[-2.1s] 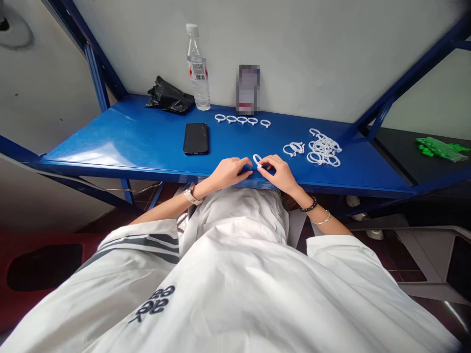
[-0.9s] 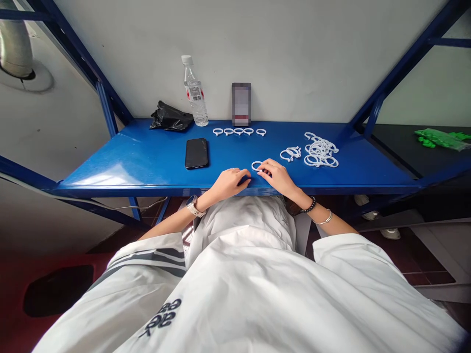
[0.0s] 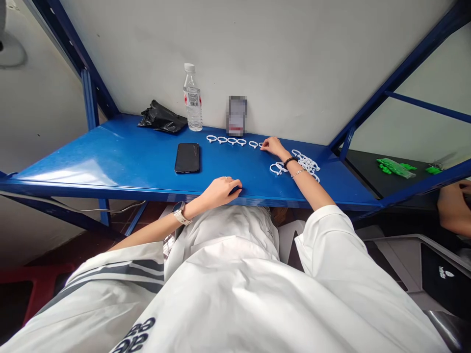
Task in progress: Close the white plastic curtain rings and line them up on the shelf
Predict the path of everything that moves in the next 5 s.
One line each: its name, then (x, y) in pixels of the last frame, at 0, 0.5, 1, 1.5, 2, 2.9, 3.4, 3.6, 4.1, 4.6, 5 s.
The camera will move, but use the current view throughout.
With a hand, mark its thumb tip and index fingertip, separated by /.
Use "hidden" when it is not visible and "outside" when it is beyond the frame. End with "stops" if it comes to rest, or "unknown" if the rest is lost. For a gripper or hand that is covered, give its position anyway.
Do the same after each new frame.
white plastic curtain ring: (281, 166) (281, 166) (281, 166) (281, 166) (281, 168) (243, 183) (243, 185) (244, 185) (245, 186) (247, 187) (249, 184)
left hand: (240, 189)/(240, 189) (240, 189)/(239, 189) (240, 189)/(240, 189) (239, 190)/(239, 189) (239, 190)/(239, 189) (244, 191)/(245, 176) (241, 191)/(240, 190) (243, 189)/(238, 191) (243, 184)/(240, 190) (245, 187)/(246, 185) (243, 186)/(244, 179)
right hand: (260, 149)/(261, 149) (253, 147)/(254, 145) (252, 146)/(252, 141) (285, 168)/(278, 163) (279, 170)/(275, 170) (247, 184)/(241, 184) (248, 184)/(244, 182) (248, 186)/(244, 182) (248, 188)/(243, 187) (249, 185)/(247, 189) (251, 181)/(252, 180)

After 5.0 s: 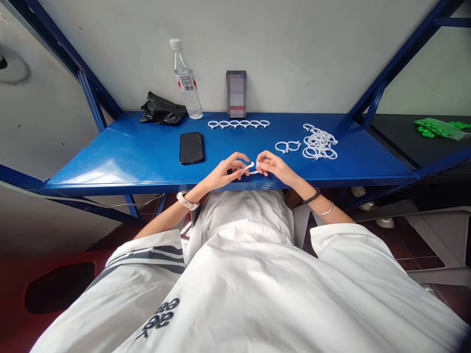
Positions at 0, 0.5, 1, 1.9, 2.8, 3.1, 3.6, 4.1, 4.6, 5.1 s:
left hand: (248, 170)/(249, 163) (248, 169)/(252, 162) (247, 171)/(252, 162) (247, 170)/(252, 159) (248, 172)/(254, 154) stops
right hand: (257, 164)/(258, 163) (260, 162)/(261, 160) (260, 162)/(261, 158) (259, 163)/(255, 156) (260, 162)/(257, 153) (260, 162)/(257, 152) (260, 162)/(255, 151) (259, 163)/(253, 152) stops

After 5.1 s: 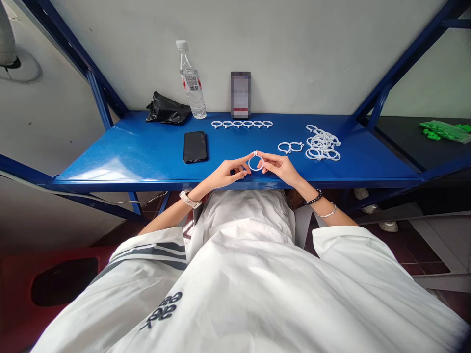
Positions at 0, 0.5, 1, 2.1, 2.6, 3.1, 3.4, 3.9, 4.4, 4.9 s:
white plastic curtain ring: (255, 162) (255, 162) (255, 162) (255, 163) (254, 164) (252, 166) (251, 167) (250, 173) (251, 172) (253, 168)
left hand: (250, 171)/(257, 154) (249, 172)/(256, 154) (250, 172)/(256, 153) (251, 172)/(257, 154) (251, 172)/(256, 154) (251, 170)/(255, 156) (251, 169)/(254, 158) (251, 169)/(254, 166) (252, 171)/(254, 160) (254, 176)/(249, 175)
right hand: (262, 164)/(254, 152) (260, 169)/(253, 152) (258, 172)/(254, 153) (257, 172)/(255, 154) (256, 173)/(255, 155) (255, 174)/(254, 157) (255, 173)/(253, 158) (257, 170)/(252, 163) (257, 169)/(256, 167) (260, 165)/(260, 164)

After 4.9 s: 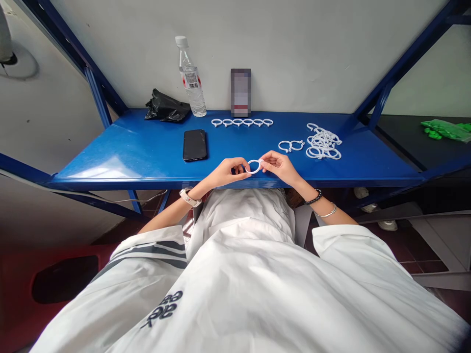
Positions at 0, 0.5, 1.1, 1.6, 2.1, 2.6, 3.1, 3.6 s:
right hand: (260, 164)/(261, 163) (261, 163)/(260, 164) (259, 166)/(260, 168) (259, 169)/(260, 169) stops

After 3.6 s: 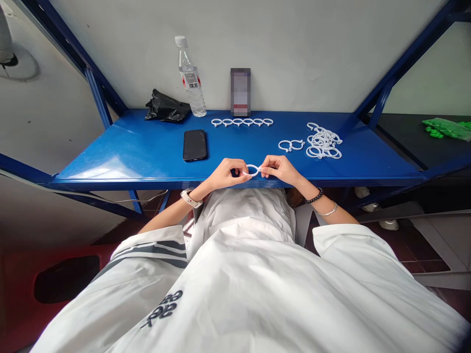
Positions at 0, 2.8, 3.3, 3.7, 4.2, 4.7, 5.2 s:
white plastic curtain ring: (252, 170) (267, 121) stops
white plastic curtain ring: (284, 145) (285, 145) (257, 162) (254, 163) (252, 166) stops
left hand: (253, 176)/(246, 179) (291, 244)/(335, 230) (249, 163)/(248, 161) (259, 172)/(253, 171) (259, 174)/(256, 163) (257, 172)/(257, 167) (258, 173)/(257, 167)
right hand: (259, 170)/(262, 172) (293, 146)/(280, 143) (258, 167)/(254, 169) (251, 167)/(254, 170) stops

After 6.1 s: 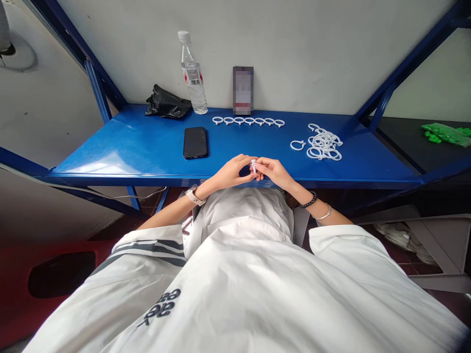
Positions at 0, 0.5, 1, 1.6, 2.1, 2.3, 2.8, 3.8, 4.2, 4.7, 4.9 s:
left hand: (258, 174)/(260, 165) (258, 169)/(255, 174) (257, 166)/(255, 174) stops
right hand: (254, 164)/(252, 170) (254, 164)/(253, 172) (254, 164)/(254, 168) (254, 164)/(254, 161) (255, 165)/(255, 163) stops

